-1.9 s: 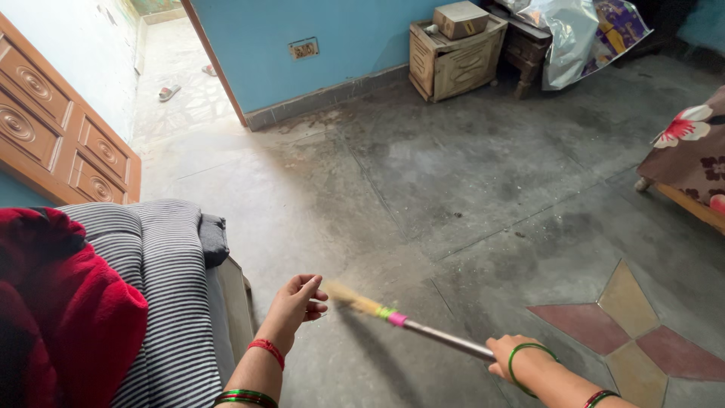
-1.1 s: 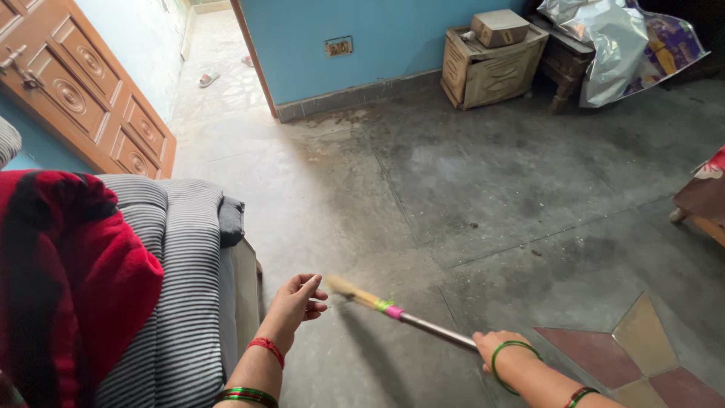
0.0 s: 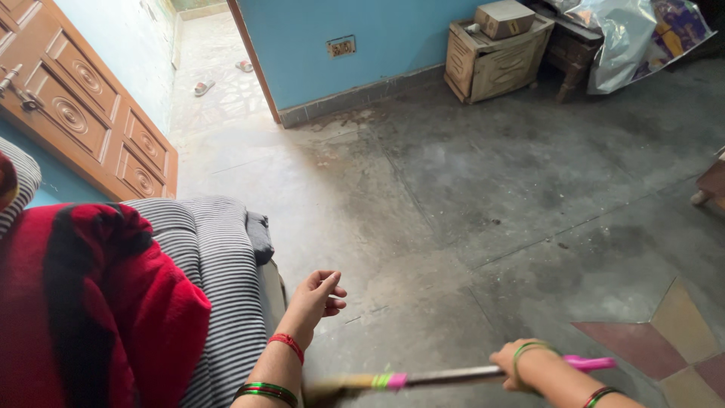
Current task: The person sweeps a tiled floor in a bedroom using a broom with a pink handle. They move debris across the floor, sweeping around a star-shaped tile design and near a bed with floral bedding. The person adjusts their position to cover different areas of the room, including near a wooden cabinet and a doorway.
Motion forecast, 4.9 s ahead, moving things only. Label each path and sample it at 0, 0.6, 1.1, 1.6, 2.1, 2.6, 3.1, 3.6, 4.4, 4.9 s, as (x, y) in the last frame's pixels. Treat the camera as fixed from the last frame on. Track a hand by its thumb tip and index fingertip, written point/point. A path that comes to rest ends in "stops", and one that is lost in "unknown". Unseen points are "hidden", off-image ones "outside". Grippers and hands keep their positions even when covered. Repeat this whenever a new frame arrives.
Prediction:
grass broom with pink handle: (435, 377) (418, 363) (371, 317) (369, 336) (378, 315) (384, 318) (403, 332) (415, 321) (486, 361) (507, 365)
left hand: (336, 274)/(340, 278) (322, 263)/(328, 267) (293, 260)/(298, 264) (303, 258)/(309, 261) (308, 256)/(313, 257) (303, 268)/(310, 269) (342, 250)/(348, 250) (349, 257)/(355, 259) (397, 274)/(401, 277) (425, 294)/(427, 297)
right hand: (509, 387)/(503, 368) (485, 350)/(479, 336) (413, 339)/(419, 326) (412, 355)/(419, 342) (422, 360)/(408, 338) (411, 354)/(413, 346) (450, 363)/(443, 350) (467, 361)/(455, 340) (547, 401)/(536, 386) outside/(557, 392)

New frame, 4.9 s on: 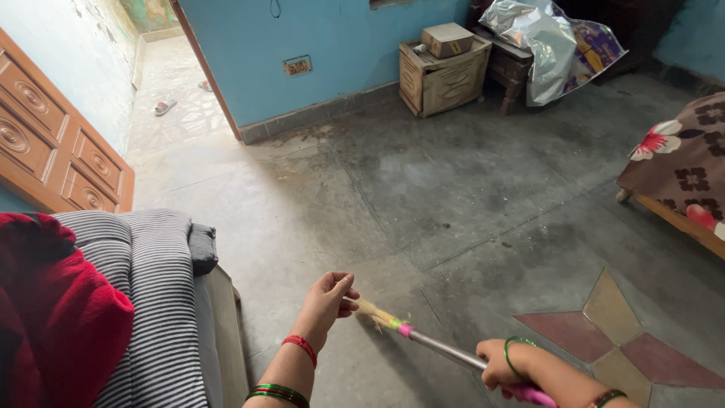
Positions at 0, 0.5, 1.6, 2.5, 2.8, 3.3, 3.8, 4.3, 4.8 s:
grass broom with pink handle: (437, 346) (457, 338) (386, 309) (418, 321) (414, 329) (422, 303) (427, 294) (482, 303) (504, 273)
left hand: (348, 275)/(354, 280) (365, 274)/(370, 279) (306, 252)/(315, 255) (301, 257)/(311, 262) (296, 259)/(306, 264) (312, 249)/(322, 255) (334, 240)/(341, 246) (396, 233)/(401, 241) (427, 224)/(431, 232)
right hand: (492, 384)/(482, 367) (510, 382)/(500, 359) (388, 347)/(389, 353) (400, 357)/(401, 364) (398, 347)/(400, 354) (407, 329)/(408, 333) (437, 326)/(440, 326) (465, 308)/(466, 314) (498, 296)/(496, 302)

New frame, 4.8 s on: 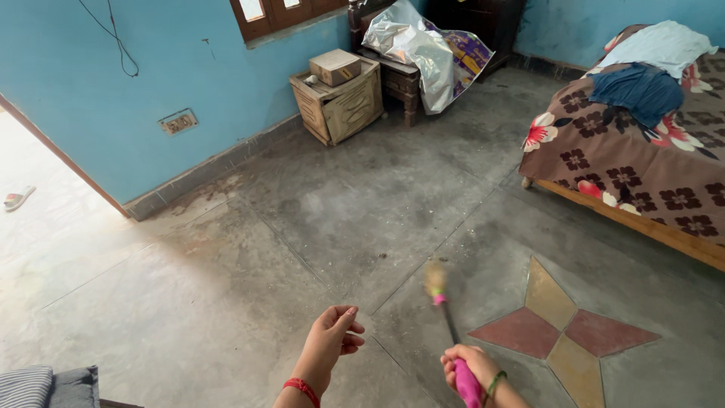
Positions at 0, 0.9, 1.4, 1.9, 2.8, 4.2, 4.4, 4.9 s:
grass broom with pink handle: (447, 322) (489, 321) (460, 307) (472, 301) (427, 274) (504, 275) (477, 267) (520, 285)
left hand: (350, 309)/(358, 313) (387, 295)/(393, 302) (385, 278)/(390, 285) (379, 248)/(385, 254) (368, 225)/(373, 231) (401, 220)/(405, 228) (406, 220)/(410, 228) (406, 222)/(411, 230)
right hand: (449, 351)/(448, 358) (476, 346)/(478, 354) (490, 349)/(489, 338) (481, 328)/(484, 332) (450, 305)/(453, 301) (494, 295)/(497, 302) (493, 293)/(496, 291) (499, 292)/(499, 296)

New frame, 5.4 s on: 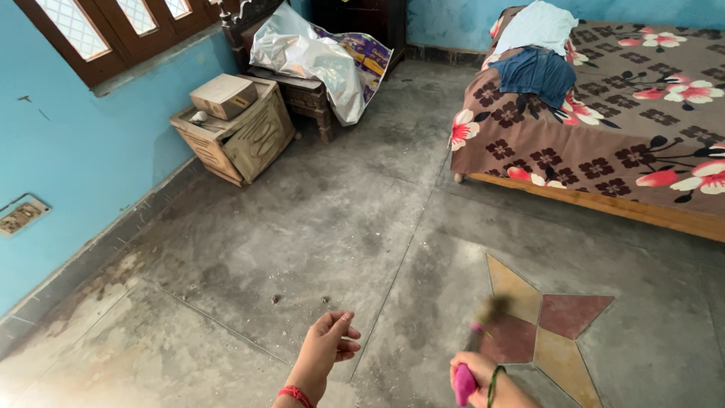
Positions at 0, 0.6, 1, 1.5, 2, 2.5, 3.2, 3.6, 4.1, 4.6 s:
grass broom with pink handle: (473, 341) (547, 332) (527, 335) (557, 290) (608, 310) (525, 274) (464, 273) (458, 269) (425, 260) (424, 259)
left hand: (346, 314)/(355, 319) (378, 296)/(385, 299) (408, 283)/(413, 288) (448, 258)/(450, 265) (457, 255)/(457, 263) (449, 254)/(451, 262) (414, 234)/(417, 242) (376, 230)/(379, 235) (355, 225)/(360, 231) (336, 221)/(342, 227)
right hand: (458, 361)/(461, 361) (518, 329)/(522, 332) (508, 357)/(511, 364) (550, 316)/(550, 319) (581, 321)/(589, 324) (561, 309)/(554, 295) (500, 304)/(494, 293) (446, 290)/(450, 295) (446, 289)/(452, 281) (439, 289)/(447, 278)

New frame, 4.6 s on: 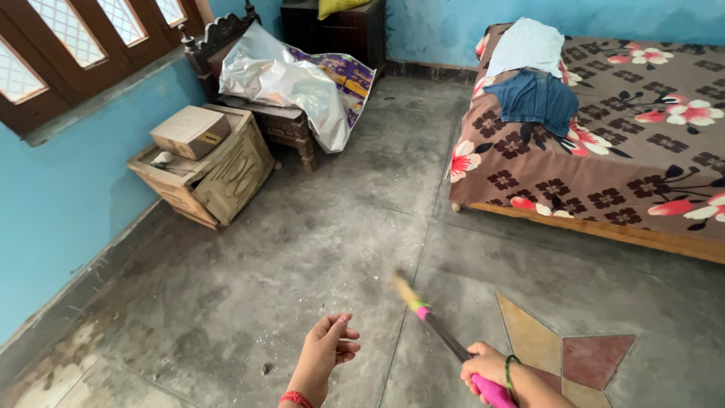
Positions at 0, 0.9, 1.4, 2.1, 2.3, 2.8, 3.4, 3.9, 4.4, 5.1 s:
grass broom with pink handle: (443, 334) (431, 295) (462, 280) (495, 247) (486, 265) (461, 236) (429, 257) (465, 224) (401, 216) (411, 199)
left hand: (345, 317)/(351, 319) (356, 279)/(361, 284) (380, 251)/(385, 256) (392, 231)/(396, 237) (394, 233)/(398, 238) (397, 230)/(401, 236) (389, 228)/(392, 234) (370, 207)/(374, 214) (359, 172)/(365, 178) (337, 171)/(342, 177)
right hand: (467, 376)/(471, 354) (458, 322)/(458, 314) (464, 305)/(468, 310) (475, 260)/(476, 263) (457, 275)/(462, 277) (476, 263)/(479, 257) (461, 272)/(456, 267) (455, 245)/(459, 251) (437, 227)/(431, 230) (425, 216)/(426, 215)

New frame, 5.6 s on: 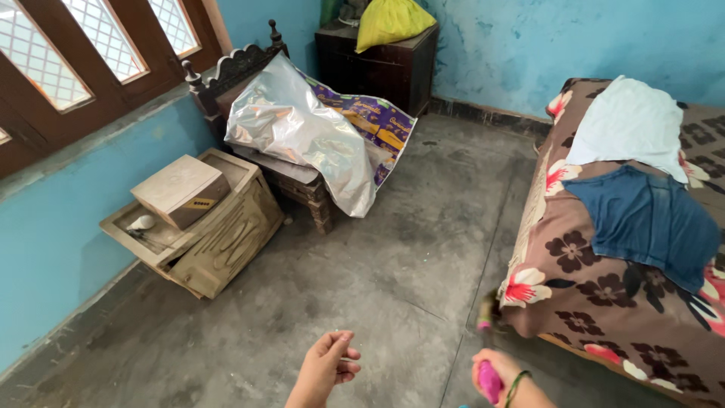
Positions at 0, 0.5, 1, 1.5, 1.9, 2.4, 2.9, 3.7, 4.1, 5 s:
grass broom with pink handle: (486, 339) (481, 290) (470, 271) (496, 258) (484, 215) (469, 199) (496, 180) (494, 156) (485, 167) (480, 139)
left hand: (344, 335)/(352, 338) (379, 286)/(384, 291) (413, 243)/(416, 249) (418, 232)/(420, 238) (430, 183)/(434, 190) (411, 157)/(414, 164) (413, 134)/(416, 141) (446, 111)/(447, 118) (443, 108)/(445, 115) (434, 90)/(437, 97)
right hand: (471, 353)/(479, 358) (478, 320)/(482, 325) (482, 298)/(486, 301) (486, 279)/(492, 286) (491, 239)/(494, 244) (470, 214)/(473, 220) (486, 190)/(489, 192) (490, 171)/(493, 174) (479, 179)/(482, 183) (474, 147)/(479, 149)

